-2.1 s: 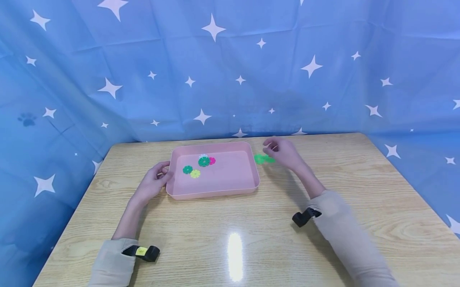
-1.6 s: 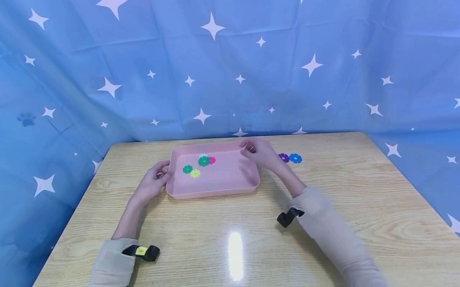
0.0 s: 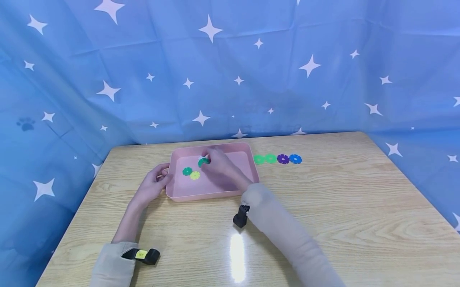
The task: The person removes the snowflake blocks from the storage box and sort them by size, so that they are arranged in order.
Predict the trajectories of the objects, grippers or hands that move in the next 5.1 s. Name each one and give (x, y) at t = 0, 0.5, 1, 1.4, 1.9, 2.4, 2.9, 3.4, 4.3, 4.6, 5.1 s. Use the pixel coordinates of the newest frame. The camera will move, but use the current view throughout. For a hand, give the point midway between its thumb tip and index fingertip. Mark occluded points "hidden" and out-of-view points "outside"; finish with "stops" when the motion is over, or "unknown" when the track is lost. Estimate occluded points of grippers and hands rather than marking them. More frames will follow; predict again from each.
large dark green snowflake block: (203, 163) (202, 164) (202, 164) (208, 161) (220, 156) (240, 150) (260, 149) (280, 149) (308, 155) stops
right hand: (207, 162) (207, 164) (209, 162) (214, 159) (227, 153) (247, 147) (268, 145) (287, 146) (316, 151) (317, 154) (315, 155)

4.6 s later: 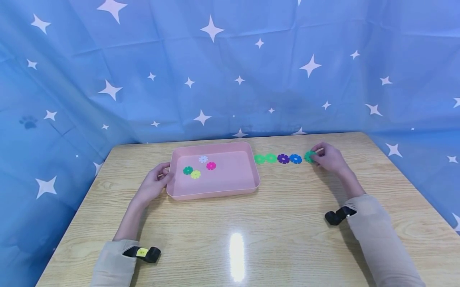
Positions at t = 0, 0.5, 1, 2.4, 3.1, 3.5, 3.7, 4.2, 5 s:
small pink snowflake block: (211, 166) (211, 166) (211, 166) (211, 166) (211, 166) (211, 166) (210, 165) (211, 166) (222, 164)
right hand: (318, 154) (315, 155) (316, 154) (257, 148) (226, 156) (218, 162) (215, 165) (215, 168) (227, 163)

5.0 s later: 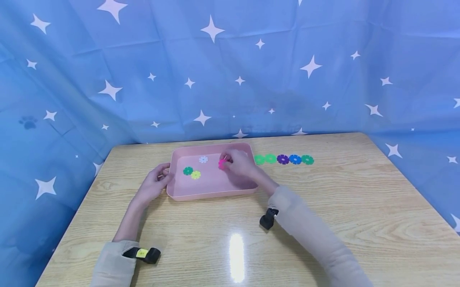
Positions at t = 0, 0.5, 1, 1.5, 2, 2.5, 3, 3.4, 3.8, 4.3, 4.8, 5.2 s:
small pink snowflake block: (222, 164) (236, 155) (253, 150) (275, 152) (303, 152) (318, 157) stops
right hand: (227, 163) (241, 153) (257, 149) (280, 150) (309, 151) (325, 154) (326, 156) (327, 156) (322, 152) (302, 148) (277, 146) (253, 149)

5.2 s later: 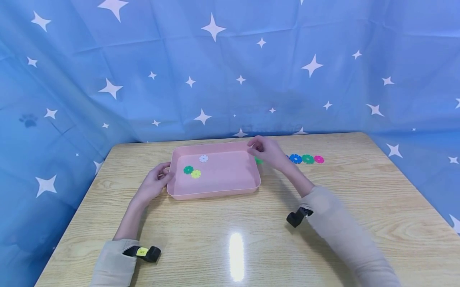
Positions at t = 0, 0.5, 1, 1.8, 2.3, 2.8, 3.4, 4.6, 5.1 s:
small yellow snowflake block: (196, 174) (196, 174) (196, 174) (196, 174) (198, 172) (205, 167) (228, 156) (273, 148) (304, 149)
right hand: (254, 148) (228, 158) (209, 167) (201, 174) (203, 173) (210, 168) (232, 155) (280, 146) (311, 147)

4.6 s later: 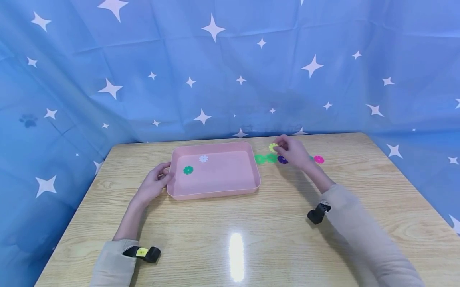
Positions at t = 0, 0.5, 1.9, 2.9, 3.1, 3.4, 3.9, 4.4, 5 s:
small yellow snowflake block: (273, 148) (304, 149) (330, 159) stops
right hand: (280, 146) (311, 148) (336, 157) (319, 146) (310, 145) (295, 143) (262, 147) (232, 154) (210, 158)

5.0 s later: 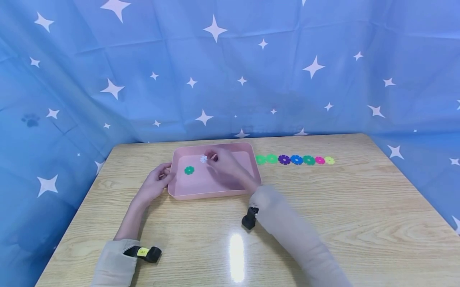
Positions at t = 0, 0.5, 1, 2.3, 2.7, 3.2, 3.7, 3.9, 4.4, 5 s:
small white snowflake block: (204, 159) (205, 160) (207, 163) (241, 145) (261, 142) (285, 144) (316, 148) (330, 149) (340, 156) (338, 160)
right hand: (211, 159) (208, 160) (211, 164) (249, 144) (270, 142) (294, 143) (325, 147) (339, 148) (351, 156) (351, 159)

